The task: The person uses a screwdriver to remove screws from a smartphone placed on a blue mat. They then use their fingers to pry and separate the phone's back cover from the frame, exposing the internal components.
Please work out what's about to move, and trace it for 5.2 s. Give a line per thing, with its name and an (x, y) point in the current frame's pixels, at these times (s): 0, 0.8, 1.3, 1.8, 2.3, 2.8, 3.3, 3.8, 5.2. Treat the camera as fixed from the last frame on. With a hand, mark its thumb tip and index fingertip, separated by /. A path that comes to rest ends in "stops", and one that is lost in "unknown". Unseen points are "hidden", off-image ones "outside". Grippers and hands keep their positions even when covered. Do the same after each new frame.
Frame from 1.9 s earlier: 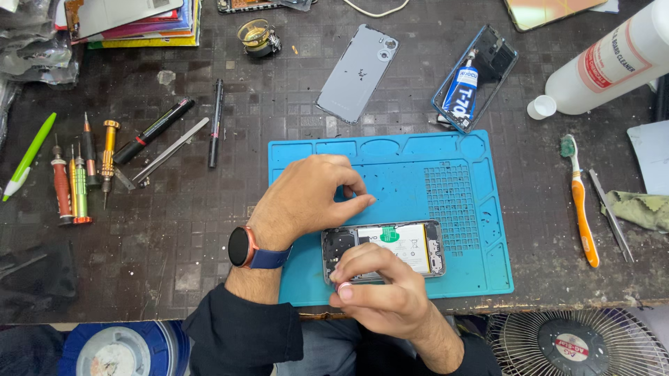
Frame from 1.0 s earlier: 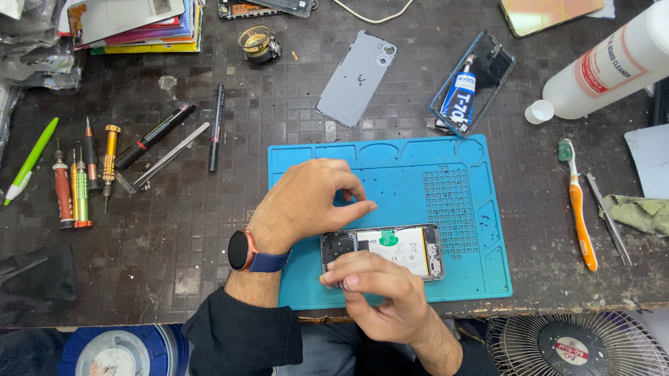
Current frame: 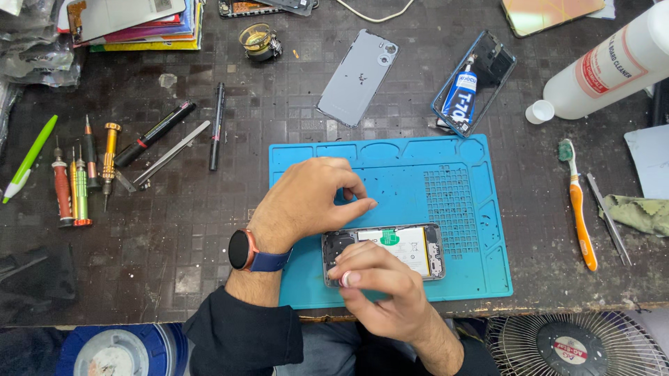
pink precision screwdriver: (348, 279) (350, 277) (360, 273) (412, 236) (417, 235) (423, 234) (421, 236) (443, 241) (466, 211)
left hand: (371, 206)/(357, 202) (371, 207)/(357, 202) (372, 196)/(356, 197) (383, 192)/(354, 215) (378, 187)/(340, 213) (314, 143)/(297, 171) (312, 143)/(294, 164) (248, 103)/(260, 148) (284, 125)/(286, 159)
right hand: (338, 287)/(351, 274) (339, 284)/(353, 267) (353, 278)/(372, 255) (415, 239)/(463, 231) (420, 237)/(466, 233) (430, 238)/(471, 236) (428, 238)/(469, 234) (460, 245)/(501, 239) (392, 297)/(415, 225)

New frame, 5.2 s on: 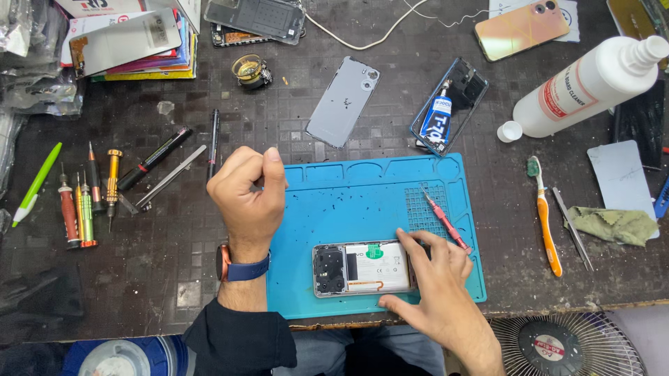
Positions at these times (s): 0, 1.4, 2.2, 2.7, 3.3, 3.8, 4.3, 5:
smartphone with cracked screen and no back cover: (368, 267) (396, 255) (345, 270) (362, 275) (351, 282) (383, 274) (380, 290) (383, 290)
left hand: (275, 150)/(278, 180) (391, 289)/(417, 269) (303, 243)/(327, 242) (334, 252)/(362, 255) (327, 251)/(356, 243) (395, 302)/(363, 269) (387, 305)/(404, 256) (398, 298)/(415, 257)
right hand: (380, 304)/(401, 236) (417, 277)/(404, 247) (390, 340)/(401, 304) (383, 353)/(401, 308) (394, 339)/(377, 327) (400, 300)/(422, 301) (414, 321)/(403, 297) (419, 326)/(421, 320)

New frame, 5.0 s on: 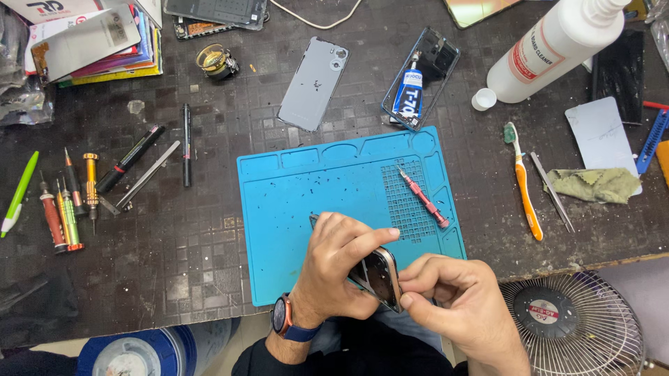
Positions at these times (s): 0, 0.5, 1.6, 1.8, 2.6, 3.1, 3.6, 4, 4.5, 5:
smartphone with cracked screen and no back cover: (366, 267) (368, 266) (328, 239) (315, 237) (273, 183) (275, 176) (263, 173) (262, 181) (269, 211) (259, 222)
small SIM card tray: hidden hidden hidden hidden (333, 189) (334, 185) (327, 173) (316, 178) stops
left hand: (383, 275)/(393, 233) (393, 265)/(402, 233) (352, 238)/(378, 195) (341, 237)/(366, 191) (296, 196)/(316, 142) (292, 192)/(314, 138) (283, 186)/(301, 133) (284, 201)/(285, 128) (300, 225)/(283, 145) (287, 237)/(264, 155)
right hand: (406, 300)/(407, 294) (413, 295)/(417, 292) (399, 254)/(402, 249) (380, 250)/(384, 245) (335, 182)/(335, 184) (339, 172)/(339, 181) (333, 165)/(340, 166) (366, 172)/(374, 157) (305, 213)/(335, 162) (305, 230)/(305, 187)

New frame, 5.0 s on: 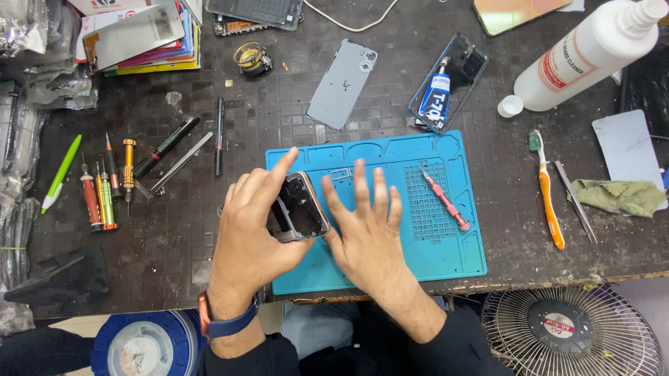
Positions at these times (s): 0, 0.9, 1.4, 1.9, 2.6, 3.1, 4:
smartphone with cracked screen and no back cover: (284, 212) (294, 217) (336, 240) (376, 248) (359, 209) stops
left hand: (309, 229)/(294, 148) (324, 236)/(309, 156) (352, 262)/(369, 183) (370, 265)/(382, 197) (368, 196)/(356, 175) (367, 190)/(359, 188) (364, 196)/(357, 184)
right hand: (324, 226)/(327, 183) (354, 226)/(340, 189) (372, 254)/(362, 242) (395, 260)/(401, 248) (370, 274)/(384, 247) (383, 269)/(388, 252) (375, 273)/(383, 264)

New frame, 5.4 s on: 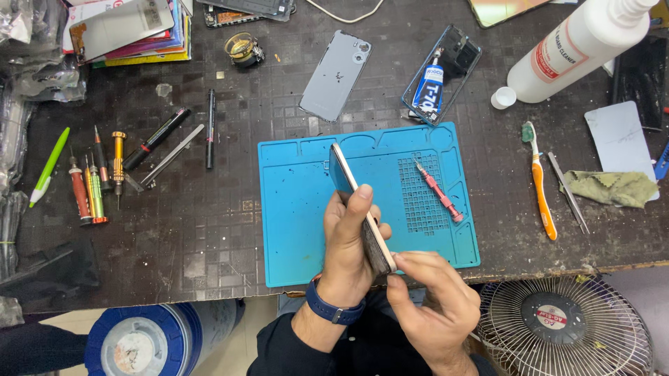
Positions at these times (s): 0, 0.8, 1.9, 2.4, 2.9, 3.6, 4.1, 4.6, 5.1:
left hand: (365, 188)/(364, 195) (364, 191)/(362, 200) (370, 194)/(361, 178) (373, 198)/(358, 174) (391, 214)/(366, 179) (401, 236)/(369, 182) (387, 235)/(362, 185) (387, 236)/(360, 187) (383, 248)/(378, 180)
right hand: (392, 273)/(400, 255) (386, 269)/(393, 254) (392, 267)/(401, 269) (390, 269)/(396, 268) (390, 265)/(404, 264) (390, 260)/(393, 261) (384, 251)/(386, 236) (382, 241)/(387, 227) (392, 238)/(400, 226)

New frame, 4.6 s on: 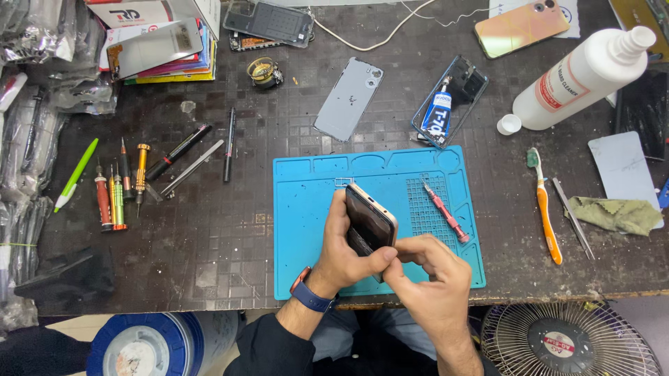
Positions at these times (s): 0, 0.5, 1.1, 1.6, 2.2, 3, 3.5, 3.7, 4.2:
smartphone with cracked screen and no back cover: (371, 227) (382, 229) (380, 239) (384, 250) (391, 268) (388, 264) (391, 243) (392, 230) (371, 216)
left hand: (394, 253)/(369, 204) (389, 265)/(386, 199) (391, 269)/(392, 207) (389, 275)/(399, 220) (399, 282)/(415, 245) (381, 265)/(416, 247) (381, 242)/(413, 210) (387, 262)/(363, 183) (383, 192)/(342, 164)
right hand: (389, 259)/(394, 245) (398, 256)/(407, 244) (396, 262)/(412, 250) (415, 280)/(423, 264) (426, 306)/(422, 274) (424, 283)/(425, 272) (404, 258)/(416, 245) (413, 255)/(426, 247) (379, 275)/(396, 246)

